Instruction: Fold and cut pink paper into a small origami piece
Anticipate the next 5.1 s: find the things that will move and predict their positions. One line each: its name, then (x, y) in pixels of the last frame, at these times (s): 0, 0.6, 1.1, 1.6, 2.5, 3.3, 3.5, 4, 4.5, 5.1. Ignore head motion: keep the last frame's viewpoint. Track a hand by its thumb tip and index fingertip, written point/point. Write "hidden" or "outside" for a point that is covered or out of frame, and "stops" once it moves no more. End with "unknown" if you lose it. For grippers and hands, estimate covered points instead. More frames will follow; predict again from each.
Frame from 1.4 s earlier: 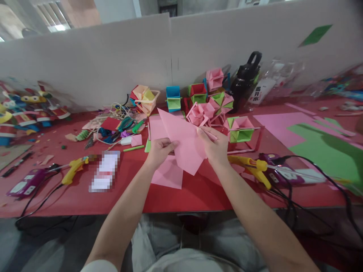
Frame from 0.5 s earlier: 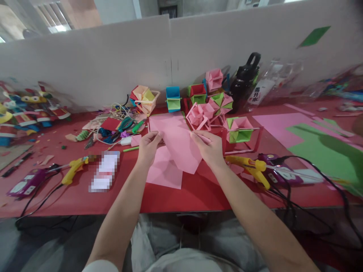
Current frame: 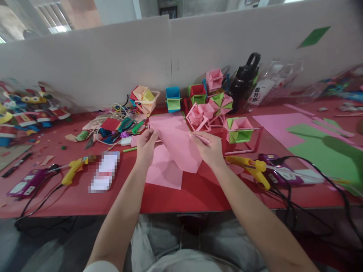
creased pink paper sheet with a pointed corner: (180, 146) (180, 149) (178, 150) (182, 150) (176, 137) (168, 137) (164, 131) (166, 126) (180, 124) (184, 130)
left hand: (159, 131)/(157, 134) (155, 131)/(153, 130) (148, 128)/(148, 135) unknown
right hand: (190, 136)/(189, 135) (189, 137)/(187, 135) (186, 140)/(185, 138) (190, 136)/(189, 136) (182, 141)/(179, 140) (174, 152)/(179, 157) (175, 154)/(181, 160) (190, 136)/(192, 143) (199, 128)/(198, 129) (194, 131)/(194, 132)

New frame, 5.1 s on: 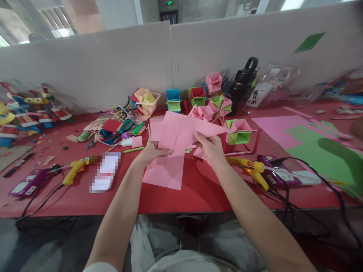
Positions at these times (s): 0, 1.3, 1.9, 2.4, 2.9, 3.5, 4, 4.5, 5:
creased pink paper sheet with a pointed corner: (184, 131) (187, 132) (179, 132) (169, 131) (158, 126) (169, 129) (173, 142) (177, 145) (179, 145)
left hand: (174, 152)/(171, 149) (177, 154)/(175, 151) (169, 152)/(166, 150) (157, 146)/(155, 146) (150, 143)/(147, 141) (156, 141)/(153, 142) (165, 140)/(159, 133) (167, 140)/(163, 135) (170, 143)/(165, 138)
right hand: (194, 132)/(193, 134) (181, 151)/(183, 150) (189, 145)/(191, 145) (194, 141)/(193, 141) (201, 132)/(200, 133) (191, 137)/(190, 135) (181, 149)/(180, 148) (187, 140)/(183, 139) (185, 142)/(185, 141)

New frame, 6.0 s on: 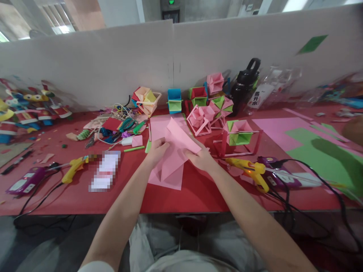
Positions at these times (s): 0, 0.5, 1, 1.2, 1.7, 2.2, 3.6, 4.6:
creased pink paper sheet with a pointed corner: (176, 148) (171, 157) (178, 153) (178, 157) (175, 162) (176, 164) (179, 159) (173, 149)
left hand: (171, 145)/(171, 145) (173, 142)/(174, 139) (159, 131)/(179, 132) (163, 131)/(176, 129) (174, 142)/(173, 141) (172, 144)/(172, 146) (170, 142)/(168, 139) (177, 147)/(170, 150)
right hand: (184, 149)/(180, 133) (176, 159)/(174, 137) (170, 158)/(176, 134) (171, 154)/(172, 138) (181, 146)/(181, 145) (180, 147)/(177, 145) (178, 155)/(179, 147) (181, 148)/(189, 151)

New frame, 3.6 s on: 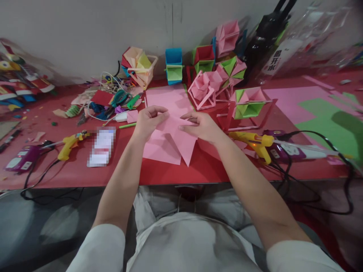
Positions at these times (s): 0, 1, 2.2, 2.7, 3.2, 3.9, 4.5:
creased pink paper sheet with a pointed corner: (179, 134) (173, 123) (186, 116) (186, 119) (184, 118) (186, 123) (185, 122)
left hand: (169, 114)/(167, 111) (178, 120)/(170, 123) (180, 116)/(177, 116) (180, 116)/(176, 118) (178, 114)/(172, 120) (182, 119)/(176, 122) (181, 118)/(176, 122)
right hand: (178, 128)/(179, 120) (182, 121)/(190, 124) (188, 108)/(188, 116) (186, 110)/(186, 116) (207, 96)/(203, 110) (188, 110)/(189, 115) (188, 111)/(190, 117)

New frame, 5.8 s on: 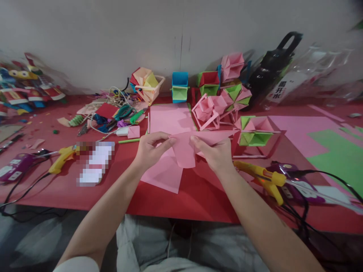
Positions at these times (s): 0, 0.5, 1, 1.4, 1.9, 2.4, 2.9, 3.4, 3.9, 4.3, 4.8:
creased pink paper sheet with a pointed corner: (187, 145) (185, 146) (186, 149) (188, 148) (189, 145) (192, 140) (198, 134) (191, 130) (179, 154) (178, 159) (178, 159)
left hand: (176, 140)/(173, 143) (175, 142)/(175, 142) (173, 135)/(172, 144) (180, 138)/(175, 150) (182, 138)/(174, 151) (186, 145)/(179, 149) (182, 146)/(181, 149) (170, 138)/(171, 141) (159, 143)/(160, 146) (173, 150)/(173, 153) (170, 150)/(169, 154)
right hand: (192, 137)/(193, 141) (192, 138)/(193, 140) (190, 137)/(191, 141) (193, 133)/(194, 139) (195, 130)/(195, 136) (202, 126)/(201, 130) (210, 123)/(208, 124) (205, 126)/(206, 125) (189, 137)/(188, 145) (180, 150)/(178, 152) (180, 147)/(178, 149)

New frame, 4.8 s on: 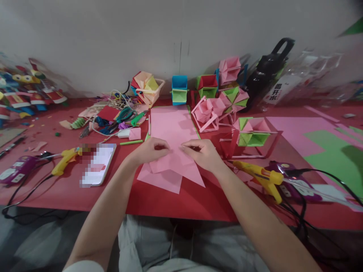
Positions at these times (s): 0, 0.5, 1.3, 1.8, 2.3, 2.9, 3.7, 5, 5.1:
creased pink paper sheet with a pointed corner: (179, 159) (180, 149) (185, 159) (174, 158) (173, 154) (174, 152) (179, 164) (175, 171) (175, 172)
left hand: (171, 151)/(170, 155) (152, 140)/(152, 142) (175, 143)/(176, 143) (166, 139)/(167, 139) (164, 140)/(163, 141) (159, 126)/(163, 133) (179, 151)/(171, 155) (170, 144)/(169, 147) (170, 146)/(170, 144)
right hand: (180, 147)/(178, 150) (196, 135)/(195, 135) (185, 148)/(184, 151) (189, 151)/(188, 154) (180, 169)/(175, 140) (189, 141)/(187, 143) (186, 143)/(185, 140) (183, 151)/(185, 156) (183, 152)/(184, 157)

